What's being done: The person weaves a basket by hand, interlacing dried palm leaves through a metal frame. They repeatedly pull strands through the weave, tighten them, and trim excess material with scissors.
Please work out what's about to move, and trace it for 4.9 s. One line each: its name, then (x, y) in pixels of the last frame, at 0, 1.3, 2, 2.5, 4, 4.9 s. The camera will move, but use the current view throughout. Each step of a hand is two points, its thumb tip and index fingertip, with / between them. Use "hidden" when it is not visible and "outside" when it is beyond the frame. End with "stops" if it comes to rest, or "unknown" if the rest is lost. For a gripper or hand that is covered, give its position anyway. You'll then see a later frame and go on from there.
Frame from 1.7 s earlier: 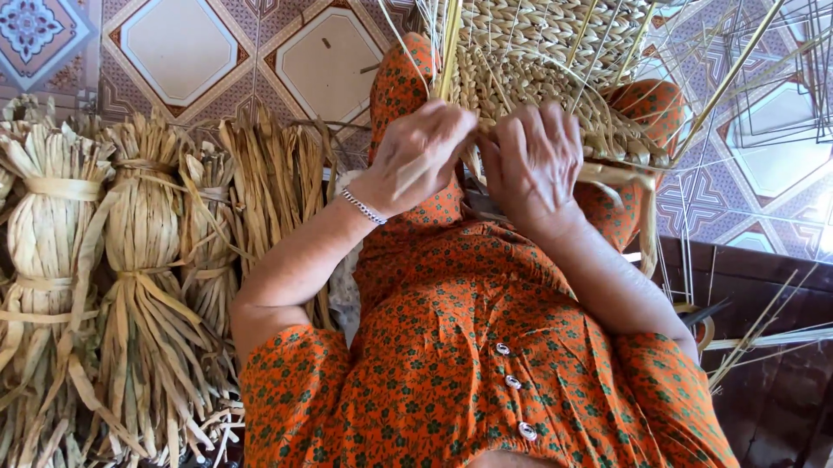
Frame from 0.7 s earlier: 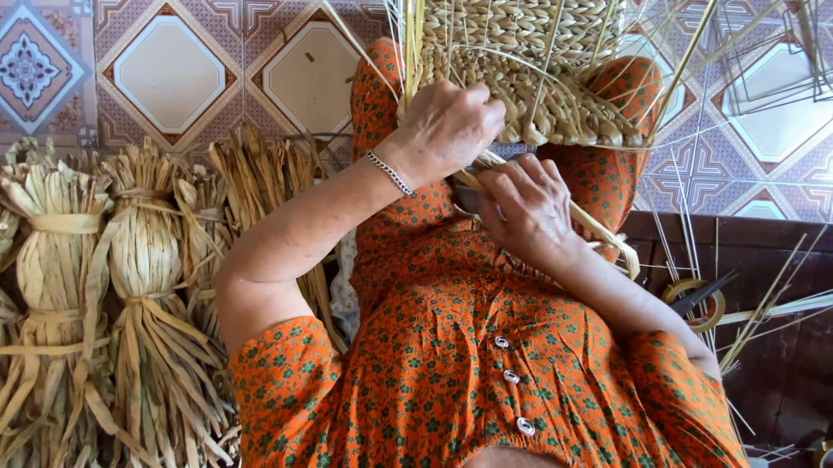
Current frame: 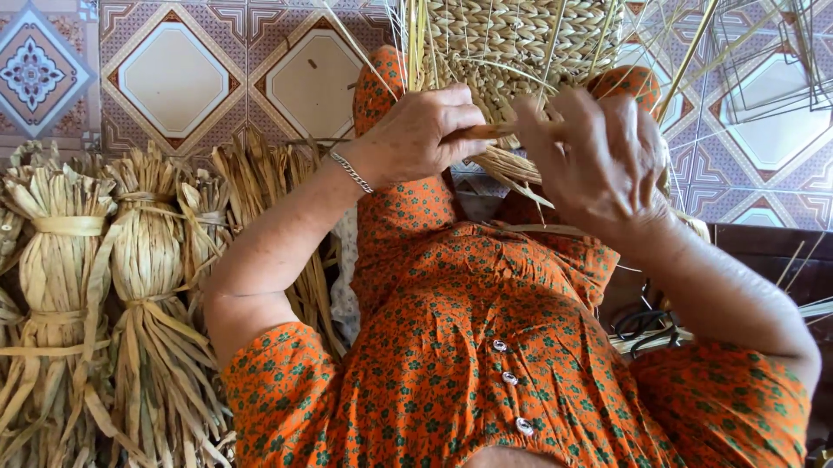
woven basket on metal frame: (523, 75) (517, 67) (516, 61) (522, 70) (560, 56) (547, 57)
bunch of dried palm leaf strands: (521, 140) (499, 177) (510, 186) (526, 197) (540, 196) (534, 193)
left hand: (484, 149)/(479, 133) (462, 98)/(447, 108) (461, 118)/(417, 58) (478, 110)/(473, 94) (499, 102)/(490, 105) (470, 85)/(464, 103)
right hand: (539, 124)/(528, 107) (486, 153)/(504, 150) (493, 103)/(494, 84) (528, 91)/(530, 85) (621, 140)/(626, 137) (600, 140)/(617, 124)

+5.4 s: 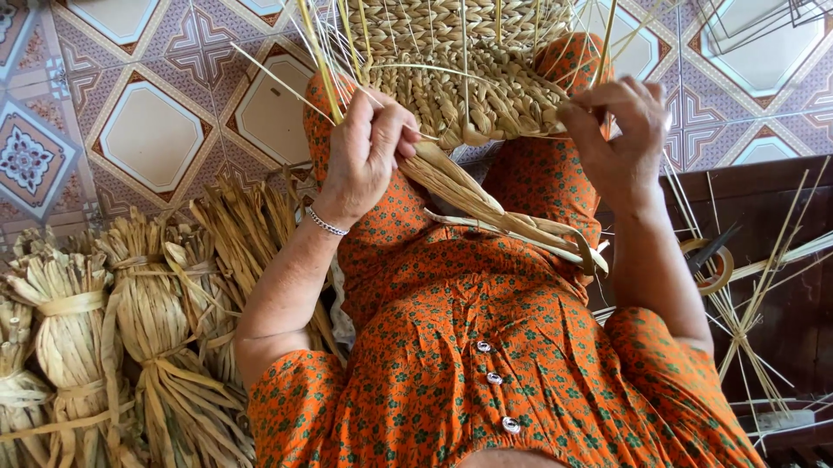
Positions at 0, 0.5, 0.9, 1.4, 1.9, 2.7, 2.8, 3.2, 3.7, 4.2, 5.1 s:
woven basket on metal frame: (462, 68) (454, 76) (465, 86) (462, 93) (459, 93) (467, 91) (465, 93) (465, 86) (470, 84) (465, 83) (464, 77)
bunch of dried palm leaf strands: (484, 205) (486, 217) (479, 209) (481, 184) (497, 156) (508, 150) (505, 146) (501, 173) (528, 182) (531, 165) (534, 164)
left hand: (398, 107)/(398, 115) (439, 116)/(434, 122) (443, 131)/(447, 126) (411, 168)/(447, 124) (445, 188)/(430, 160) (441, 174)/(434, 178) (437, 176)/(424, 180) (445, 117)/(437, 117) (450, 109)/(443, 115) (450, 113)/(440, 112) (443, 124)/(457, 107)
right hand: (564, 96)/(571, 107) (535, 41)/(549, 67) (486, 234)/(517, 212) (482, 205)/(480, 170) (479, 152)/(511, 152) (459, 156)/(486, 131) (448, 149)/(485, 129) (470, 188)/(484, 167) (598, 232)/(606, 206) (628, 248)/(619, 214) (560, 227)/(572, 208)

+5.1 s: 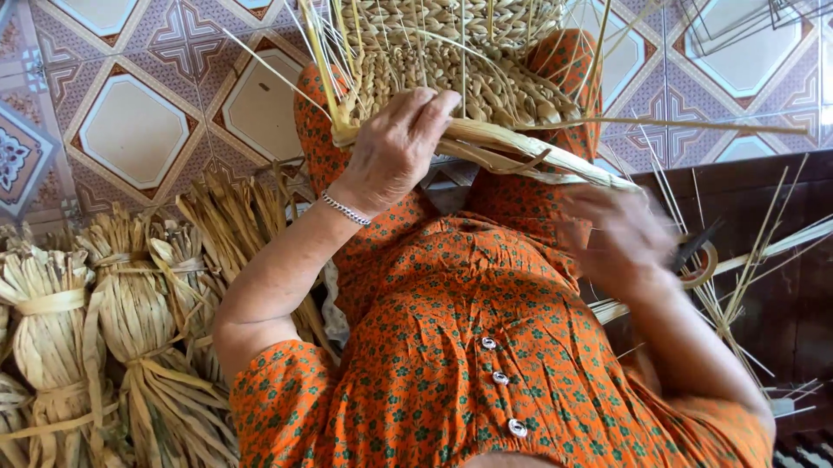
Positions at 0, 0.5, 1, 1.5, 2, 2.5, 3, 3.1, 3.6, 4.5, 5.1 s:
woven basket on metal frame: (458, 62) (454, 65) (451, 68) (442, 60) (442, 61) (440, 54) stops
bunch of dried palm leaf strands: (527, 149) (509, 143) (524, 142) (455, 126) (480, 141) (471, 117) (479, 128) (489, 129) (532, 162) (506, 175) (546, 124)
left hand: (437, 110)/(452, 92) (455, 148)/(455, 117) (457, 129)/(447, 115) (424, 98)/(403, 67) (437, 124)/(444, 114) (434, 125)/(444, 102) (433, 130)/(444, 124) (432, 126)/(442, 119) (458, 136)/(471, 111) (456, 137)/(474, 108) (482, 134)/(471, 116)
right hand: (552, 212)/(564, 192) (558, 170)/(534, 149) (680, 167)/(656, 151) (477, 103)/(486, 90) (462, 83)/(449, 64) (497, 113)/(493, 102) (474, 117)/(485, 96) (500, 115)/(499, 114) (622, 206)/(590, 201) (551, 209)/(534, 210) (644, 122)/(642, 114)

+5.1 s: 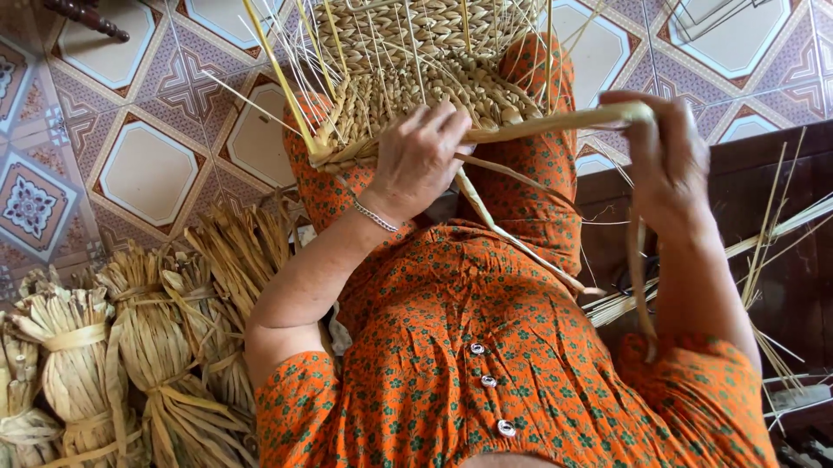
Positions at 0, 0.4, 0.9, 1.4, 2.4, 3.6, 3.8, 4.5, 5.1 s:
bunch of dried palm leaf strands: (534, 130) (531, 145) (516, 115) (525, 108) (514, 125) (500, 106) (505, 115) (497, 128) (482, 163)
left hand: (473, 145)/(459, 128) (457, 145)/(463, 128) (492, 127)/(461, 101) (465, 147)/(453, 97) (466, 128)/(458, 115) (453, 129)/(451, 120) (462, 156)/(467, 132) (467, 150)/(449, 159) (463, 116)/(451, 122)
right hand: (630, 121)/(628, 113) (553, 161)/(557, 143) (569, 136)/(566, 117) (632, 115)/(648, 83) (514, 154)/(514, 149) (488, 162)/(490, 159) (478, 162)/(477, 157) (496, 128)/(503, 113) (489, 168)/(493, 158)

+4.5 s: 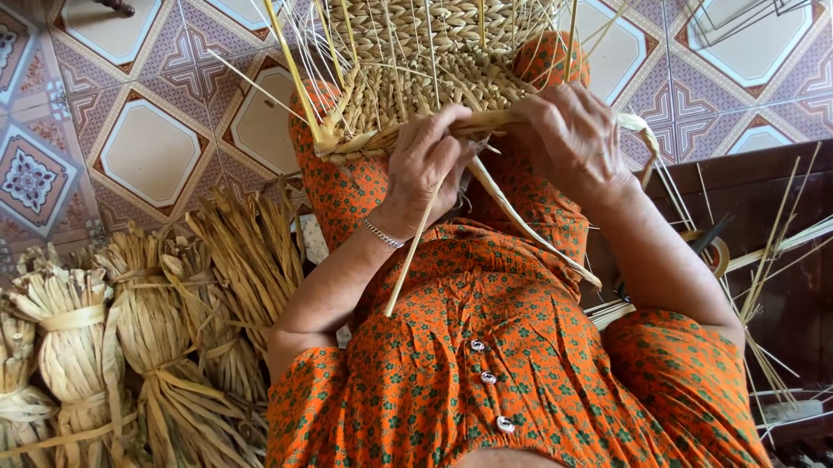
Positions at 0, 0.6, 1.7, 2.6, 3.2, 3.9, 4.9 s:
woven basket on metal frame: (440, 68) (440, 64) (430, 59) (434, 68) (430, 67) (427, 67) (423, 66)
bunch of dried palm leaf strands: (508, 124) (491, 160) (522, 160) (531, 144) (533, 140) (517, 146) (518, 170)
left hand: (476, 146)/(458, 155) (473, 111)/(461, 116) (490, 115)/(503, 96) (471, 159)/(498, 116) (491, 139)/(511, 105) (491, 131)/(479, 126) (497, 107)/(496, 88)
right hand: (507, 124)/(515, 109) (498, 165)/(502, 154) (598, 130)/(598, 135) (542, 137)/(540, 120) (547, 131)/(562, 121) (498, 116)/(539, 121) (553, 127)/(544, 139)

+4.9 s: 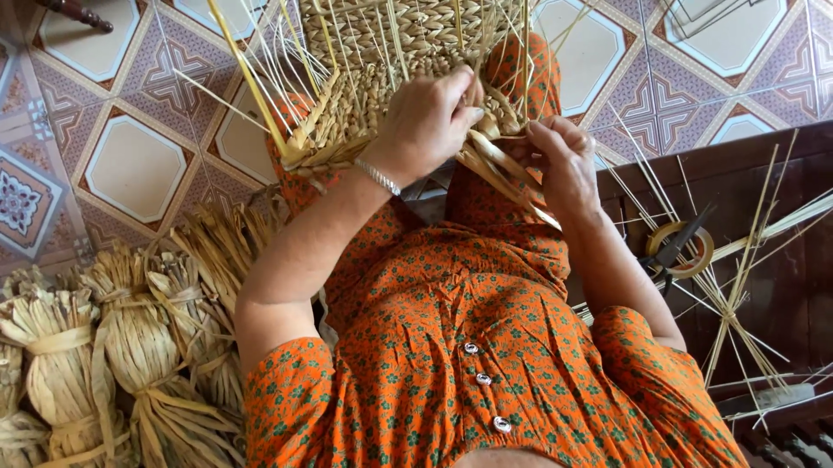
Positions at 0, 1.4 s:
left hand: (478, 109)/(475, 90) (494, 105)/(483, 76)
right hand: (534, 127)/(526, 139) (511, 85)/(516, 79)

